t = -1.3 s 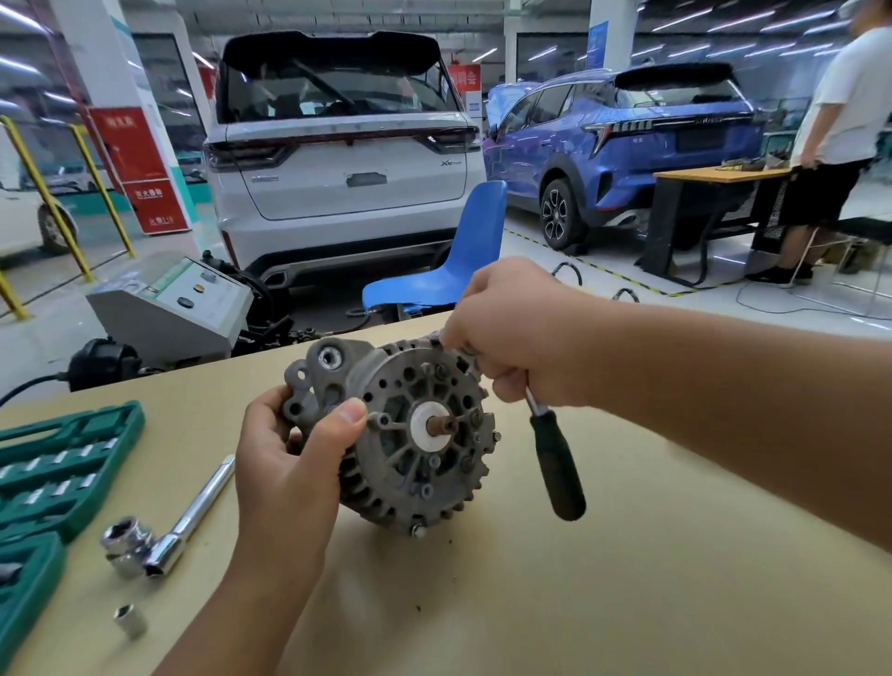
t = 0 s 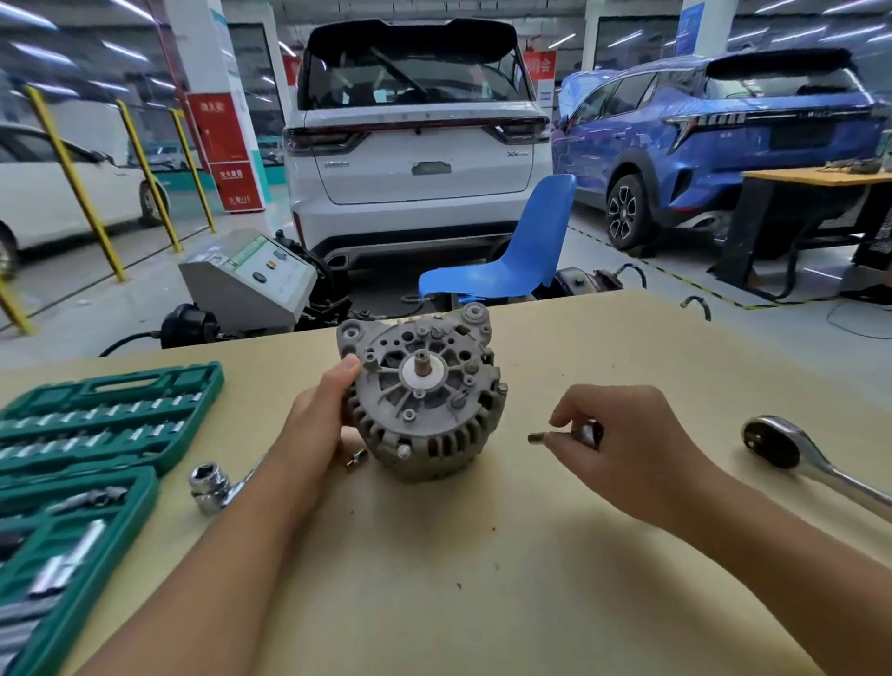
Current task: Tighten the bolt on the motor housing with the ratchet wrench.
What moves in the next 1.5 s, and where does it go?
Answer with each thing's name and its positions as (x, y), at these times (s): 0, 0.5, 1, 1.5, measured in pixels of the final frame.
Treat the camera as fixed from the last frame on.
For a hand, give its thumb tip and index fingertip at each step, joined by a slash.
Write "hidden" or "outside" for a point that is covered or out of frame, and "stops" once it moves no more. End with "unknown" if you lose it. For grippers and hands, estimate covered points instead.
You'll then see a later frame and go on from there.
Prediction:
gray metal motor housing (alternator): (422, 393) (460, 381) stops
small ratchet wrench with dark green handle: (588, 433) (624, 455) (707, 434) (609, 538)
small chrome socket: (537, 438) (524, 483) (511, 531) (521, 515)
left hand: (353, 351)/(390, 376) (564, 455)/(540, 440) (533, 527)/(529, 497) (562, 526)/(558, 472)
right hand: (555, 440)/(558, 436) (562, 466)/(568, 463) (654, 387)/(651, 377) (620, 555)/(582, 509)

